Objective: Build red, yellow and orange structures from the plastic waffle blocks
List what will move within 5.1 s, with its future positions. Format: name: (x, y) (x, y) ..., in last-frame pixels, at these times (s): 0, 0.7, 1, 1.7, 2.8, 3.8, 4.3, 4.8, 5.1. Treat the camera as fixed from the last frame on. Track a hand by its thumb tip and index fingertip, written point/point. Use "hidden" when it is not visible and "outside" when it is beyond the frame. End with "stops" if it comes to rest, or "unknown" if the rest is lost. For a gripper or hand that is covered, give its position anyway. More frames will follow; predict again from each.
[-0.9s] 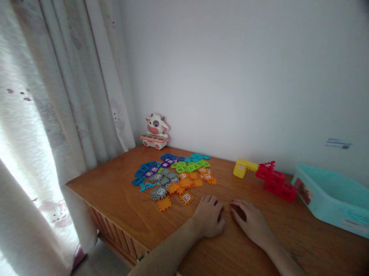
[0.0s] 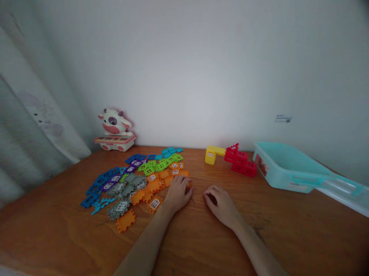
orange waffle tile with window sticker: (189, 184) (197, 194) (201, 198) (207, 189) (210, 193) (214, 185) (217, 182) (218, 181) (218, 178)
orange waffle tile with window sticker: (175, 172) (175, 172) (178, 175) (190, 180) (204, 189) (207, 182) stops
plain orange waffle tile: (184, 174) (184, 174) (187, 175) (195, 188) (196, 196) (192, 199) (190, 200) (197, 199) (197, 198)
left hand: (190, 188)/(191, 182) (200, 196)/(197, 189) (194, 190)/(192, 181) (198, 194)/(195, 182) (192, 192)/(198, 191) (202, 209)/(199, 192) (198, 210)/(194, 195) (203, 207)/(200, 196) (203, 207)/(200, 195)
right hand: (207, 195)/(205, 198) (203, 201)/(198, 188) (200, 204)/(201, 199) (208, 192)/(207, 180) (206, 193)/(206, 193) (213, 185)/(214, 186) (216, 181)/(216, 182) (216, 181)/(214, 180) (215, 182)/(218, 175)

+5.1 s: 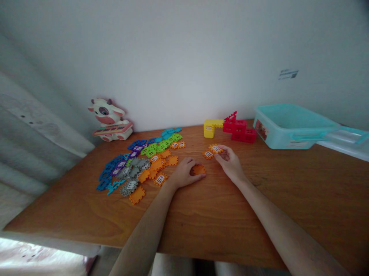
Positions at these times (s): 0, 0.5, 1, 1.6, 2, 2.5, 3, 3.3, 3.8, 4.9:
orange waffle tile with window sticker: (217, 149) (214, 152) (208, 157) (201, 171) (202, 172) (202, 172) (202, 171) (202, 168) (199, 164) (211, 175)
orange waffle tile with window sticker: (208, 155) (208, 155) (208, 155) (208, 155) (208, 155) (208, 155) (210, 157) (218, 164) (220, 169) (213, 162)
plain orange waffle tile: (199, 169) (198, 169) (201, 169) (200, 173) (201, 174) (201, 174) (200, 168) (205, 168) (206, 167) (211, 169)
left hand: (205, 176)/(201, 166) (205, 175)/(201, 165) (196, 167)/(201, 164) (194, 169)/(200, 167) (196, 168)/(201, 167) (198, 164)/(200, 166) (197, 172)/(203, 166) (204, 175)/(198, 153) (202, 173)/(199, 158) (206, 177)/(207, 176)
right hand: (213, 153)/(216, 146) (213, 152)/(215, 147) (207, 160)/(208, 157) (201, 172)/(204, 172) (202, 173)/(206, 175) (200, 175)/(205, 174) (211, 163)/(210, 160) (212, 163)/(214, 163) (215, 170)/(218, 161) (210, 163)/(211, 166)

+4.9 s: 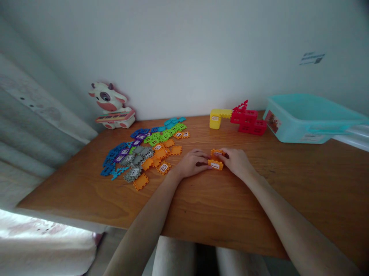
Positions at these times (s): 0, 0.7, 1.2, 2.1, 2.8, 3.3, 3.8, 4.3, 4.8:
orange waffle tile with window sticker: (215, 166) (218, 166) (215, 166) (215, 165) (211, 164) (214, 165) (198, 144) (196, 147) (200, 152)
orange waffle tile with window sticker: (218, 153) (218, 156) (219, 156) (213, 155) (212, 155) (211, 155) (202, 140) hidden hidden
plain orange waffle tile: (216, 159) (217, 161) (216, 161) (214, 159) (213, 160) (213, 160) (202, 148) (199, 157) (202, 163)
plain orange waffle tile: (176, 150) (176, 150) (180, 151) (188, 154) (211, 151) (223, 153) (226, 142) (214, 150) (210, 156)
left hand: (211, 168)/(211, 166) (212, 169)/(212, 169) (185, 146)/(181, 143) (194, 156)/(192, 153) (203, 143)/(203, 146) (217, 168)/(209, 150) (197, 142)/(201, 144) (190, 142)/(200, 145) (198, 145)/(203, 149)
right hand: (216, 154)/(216, 157) (216, 155)/(221, 160) (216, 158)/(217, 160) (218, 157)/(216, 149) (211, 154)/(204, 148) (224, 155)/(226, 156) (224, 142)/(226, 143) (214, 149)/(217, 146) (208, 154)/(212, 152)

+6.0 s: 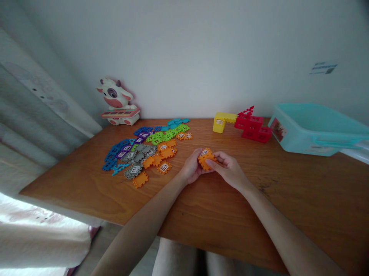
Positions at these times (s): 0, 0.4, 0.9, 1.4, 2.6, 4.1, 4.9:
orange waffle tile with window sticker: (205, 153) (207, 153) (209, 154) (208, 154) (204, 151) (209, 163) (211, 163)
plain orange waffle tile: (207, 160) (208, 161) (208, 163) (209, 163) (212, 156) (208, 152) (213, 153)
left hand: (203, 149)/(208, 152) (206, 151)/(207, 152) (207, 152)/(208, 154) (206, 152)/(209, 153) (212, 160)/(205, 145) (208, 151)/(214, 155) (211, 150)/(216, 150)

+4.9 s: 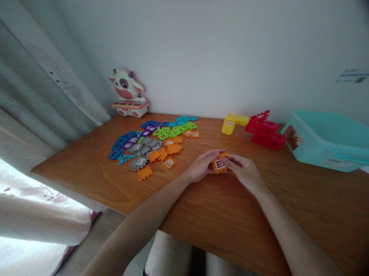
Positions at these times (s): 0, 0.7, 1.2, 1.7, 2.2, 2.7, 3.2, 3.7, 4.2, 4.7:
orange waffle tile with window sticker: (219, 165) (225, 160) (223, 160) (222, 161) (223, 163) (218, 156) (217, 157) (213, 161) stops
plain orange waffle tile: (174, 149) (174, 149) (174, 149) (174, 149) (174, 149) (174, 149) (174, 149) (191, 148) (214, 147) (230, 149)
left hand: (220, 151)/(225, 152) (222, 157)/(225, 148) (221, 156)/(224, 150) (220, 156)/(221, 152) (223, 155)/(228, 154) (215, 148)/(215, 150) (195, 148)/(193, 141) (179, 150)/(180, 148) (213, 152)/(215, 146) (222, 171)/(218, 149)
right hand: (221, 159)/(217, 157) (226, 156)/(223, 155) (225, 156)/(223, 155) (224, 155)/(223, 145) (224, 156)/(220, 153) (218, 157)/(220, 147) (219, 156)/(223, 149) (211, 165)/(220, 149) (222, 158)/(226, 144) (233, 153)/(233, 147)

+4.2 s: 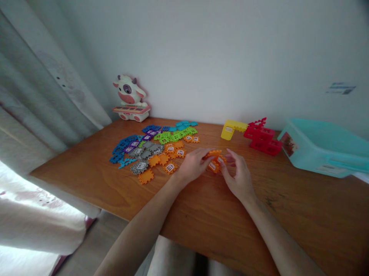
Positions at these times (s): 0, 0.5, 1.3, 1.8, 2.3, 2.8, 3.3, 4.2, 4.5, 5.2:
orange waffle tile with window sticker: (213, 166) (213, 167) (212, 168) (212, 170) (208, 174) hidden hidden (203, 171) (208, 159) (208, 158)
plain orange waffle tile: (214, 153) (230, 155) (219, 170) (217, 174) (215, 177) (212, 178) (212, 177) (213, 171) (218, 159) (217, 156)
left hand: (213, 157)/(215, 151) (222, 176)/(218, 154) (216, 179)/(218, 166) (219, 181)/(213, 170) (219, 186)/(215, 173) (219, 186)/(212, 178) (219, 186)/(211, 178) (218, 179)/(212, 171) (219, 167)/(214, 155) (220, 164)/(215, 154)
right hand: (222, 163)/(225, 150) (232, 159)/(232, 152) (221, 173)/(218, 167) (221, 174)/(219, 173) (219, 178)/(218, 179) (218, 178)/(218, 180) (218, 178)/(216, 178) (216, 180)/(213, 167) (222, 165)/(219, 154) (223, 160)/(220, 150)

